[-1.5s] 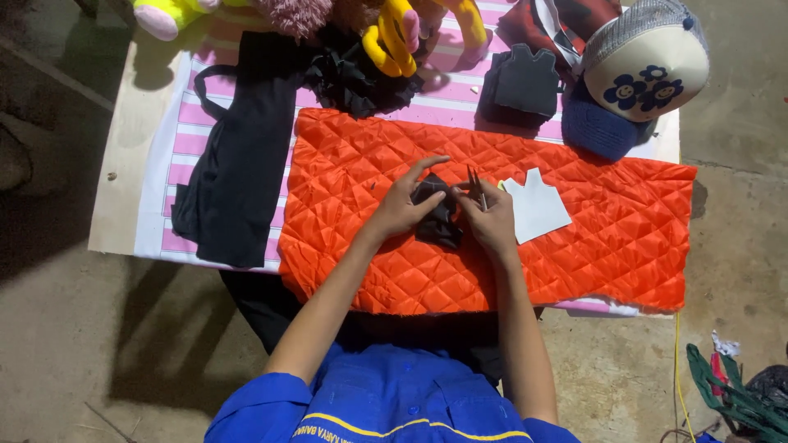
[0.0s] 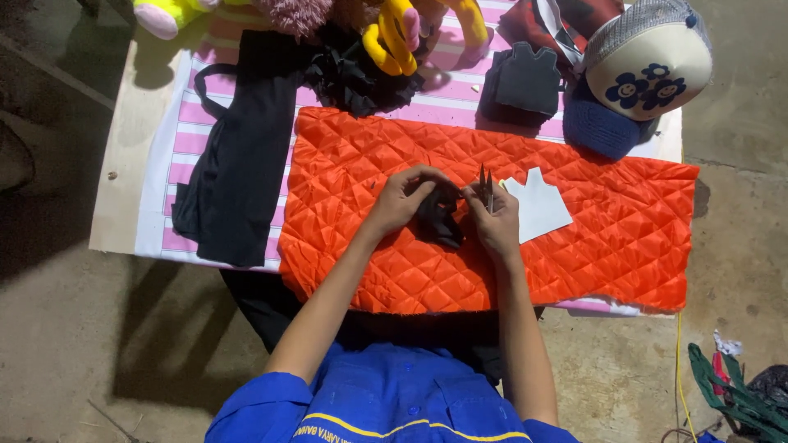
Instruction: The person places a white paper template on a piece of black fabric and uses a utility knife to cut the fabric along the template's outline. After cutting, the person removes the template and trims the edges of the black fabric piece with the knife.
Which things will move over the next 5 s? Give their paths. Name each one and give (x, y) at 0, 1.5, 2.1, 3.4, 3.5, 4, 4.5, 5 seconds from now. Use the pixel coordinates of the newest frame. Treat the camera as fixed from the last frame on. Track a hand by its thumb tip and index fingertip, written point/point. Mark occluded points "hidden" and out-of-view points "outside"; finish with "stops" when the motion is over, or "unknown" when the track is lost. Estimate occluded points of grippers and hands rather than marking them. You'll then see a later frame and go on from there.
metal thread snips: (486, 190) (458, 198) (457, 204) stops
left hand: (437, 182)/(450, 174) (436, 179)/(435, 160) (442, 197)/(446, 174) (437, 205)/(449, 183) stops
right hand: (462, 190)/(465, 193) (456, 181)/(455, 220) (460, 202)/(453, 225) (454, 209)/(445, 225) (452, 209)/(444, 223) (452, 208)/(442, 215) stops

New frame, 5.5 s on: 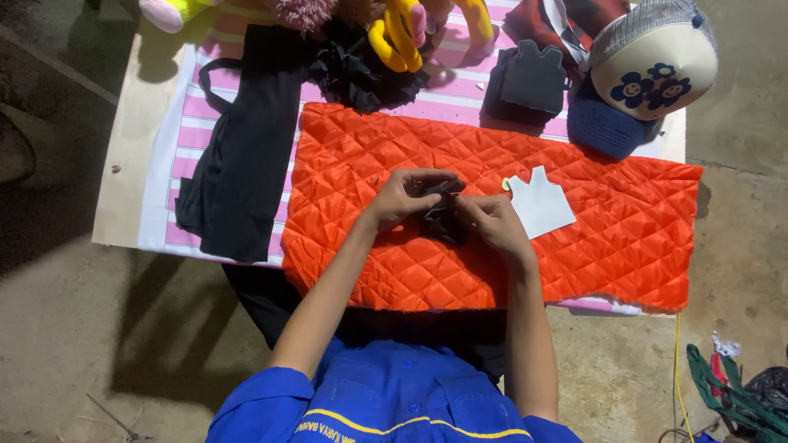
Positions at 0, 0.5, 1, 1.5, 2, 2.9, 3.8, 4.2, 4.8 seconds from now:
small black fabric piece: (442, 198) (442, 197) (440, 194) (441, 194) (442, 195) (443, 195) (440, 183) (443, 187) (438, 181)
metal thread snips: (459, 201) (459, 200) (469, 197) (465, 199) (463, 202) (463, 203) (485, 186) (492, 185) (464, 194)
left hand: (444, 199)/(454, 171) (447, 199)/(456, 172) (447, 184)/(448, 158) (448, 193)/(453, 165) (446, 200)/(457, 171) (446, 199)/(455, 170) (444, 179)/(441, 147) (438, 176)/(443, 161) (447, 179)/(444, 154)
right hand: (459, 202)/(446, 209) (458, 201)/(448, 210) (464, 184)/(474, 223) (463, 194)/(473, 230) (458, 202)/(462, 231) (459, 203)/(449, 206) (457, 189)/(463, 194) (466, 188)/(468, 183) (466, 186)/(464, 215)

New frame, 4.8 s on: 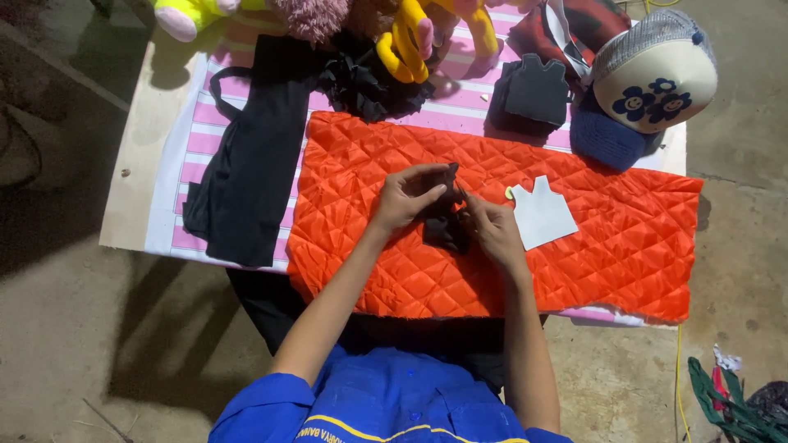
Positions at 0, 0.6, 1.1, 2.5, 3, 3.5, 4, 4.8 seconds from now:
right hand: (469, 196)/(467, 224) (452, 201)/(442, 194) (458, 206)/(450, 198) (463, 192)/(465, 232) (460, 195)/(463, 233) (458, 196)/(453, 226) (458, 195)/(449, 221) (461, 200)/(447, 210)

